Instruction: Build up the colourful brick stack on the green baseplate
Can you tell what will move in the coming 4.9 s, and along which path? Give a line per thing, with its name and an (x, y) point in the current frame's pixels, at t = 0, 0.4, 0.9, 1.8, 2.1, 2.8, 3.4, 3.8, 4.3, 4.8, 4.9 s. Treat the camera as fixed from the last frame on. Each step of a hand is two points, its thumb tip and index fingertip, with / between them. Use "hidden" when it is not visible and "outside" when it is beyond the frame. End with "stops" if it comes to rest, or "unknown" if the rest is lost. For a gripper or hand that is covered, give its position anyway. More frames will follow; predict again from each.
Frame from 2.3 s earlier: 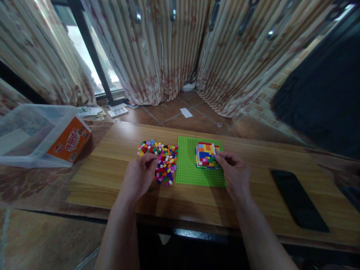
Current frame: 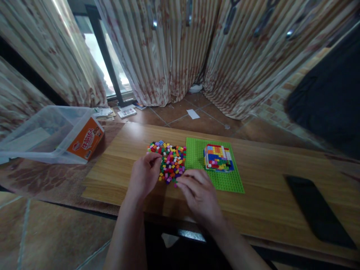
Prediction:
small green brick: (175, 185) (227, 164) (222, 162) (221, 161) (221, 161) (222, 162) (222, 162) hidden hidden hidden hidden
small pale pink brick: (179, 183) (179, 183) (179, 183) (179, 183) (179, 183) (179, 183) (192, 175) (202, 168) (226, 162) (224, 159) (226, 159)
right hand: (182, 182)/(176, 182) (232, 167)/(229, 165) (226, 163)/(224, 161) (225, 160)/(226, 159) (224, 160)/(226, 159) (190, 183)/(185, 181) (178, 183)/(175, 183) (206, 171)/(201, 170) (229, 165)/(225, 164) (227, 162)/(226, 159) (227, 162)/(227, 159)

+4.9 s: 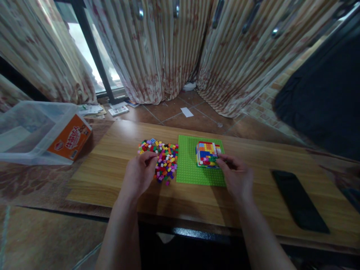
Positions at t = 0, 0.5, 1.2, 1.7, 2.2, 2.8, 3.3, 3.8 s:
pile of loose colourful bricks: (162, 159) (162, 159) (162, 159) (162, 159) (162, 159) (154, 170) (154, 172) (157, 170)
small lavender-blue brick: (152, 141) (152, 141) hidden hidden hidden hidden hidden (165, 144)
left hand: (156, 158)/(159, 157) (159, 158)/(161, 158) (156, 157)/(157, 157) (138, 148)/(135, 147) (139, 136)/(142, 134) (149, 149)/(156, 144) (133, 156)/(136, 147) (149, 145)/(156, 139)
right hand: (217, 159)/(218, 156) (214, 158)/(218, 155) (202, 168)/(212, 141) (219, 172)/(224, 147) (179, 162)/(181, 144) (156, 155)/(155, 148) (152, 155)/(149, 155) (166, 146)/(163, 145)

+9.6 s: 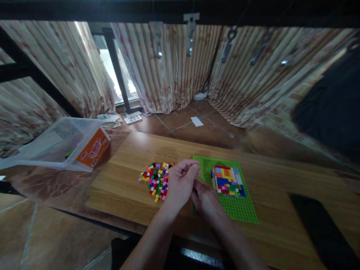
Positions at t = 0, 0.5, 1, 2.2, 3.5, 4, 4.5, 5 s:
small light purple brick: (226, 172) (250, 171) (241, 169) stops
small lilac brick: hidden hidden hidden hidden (155, 165) (176, 157) (211, 174) (236, 173)
left hand: (200, 165)/(201, 165) (212, 171)/(210, 169) (224, 185)/(221, 170) (225, 186)/(224, 171) (154, 168)/(159, 165) (178, 160)/(177, 158) (213, 173)/(210, 166) (224, 182)/(220, 170)
right hand: (190, 188)/(182, 183) (251, 174)/(250, 169) (243, 168)/(239, 169) (241, 167)/(239, 169) (251, 170)/(250, 172) (259, 169)/(255, 170) (231, 180)/(227, 169) (237, 178)/(235, 172)

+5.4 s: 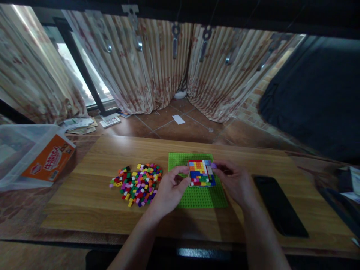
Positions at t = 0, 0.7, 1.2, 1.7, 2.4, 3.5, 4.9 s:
left hand: (191, 179)/(194, 172) (192, 181)/(196, 176) (191, 182)/(194, 175) (190, 183)/(194, 176) (164, 168)/(169, 165) (129, 169)/(132, 168) (193, 181)/(191, 175)
right hand: (214, 168)/(212, 165) (214, 161)/(212, 160) (206, 161)/(206, 162) (211, 160)/(207, 163) (211, 163)/(211, 163) (213, 163)/(212, 162) (194, 177)/(193, 175)

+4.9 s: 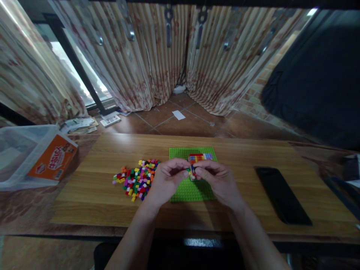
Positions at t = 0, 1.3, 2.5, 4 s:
small white brick: (192, 171) (210, 164) stops
left hand: (193, 174)/(191, 169) (180, 169)/(182, 163) (142, 163)/(146, 160) (146, 167)/(150, 165)
right hand: (194, 170)/(194, 168) (211, 165)/(212, 162) (220, 159)/(222, 161) (218, 160)/(221, 160)

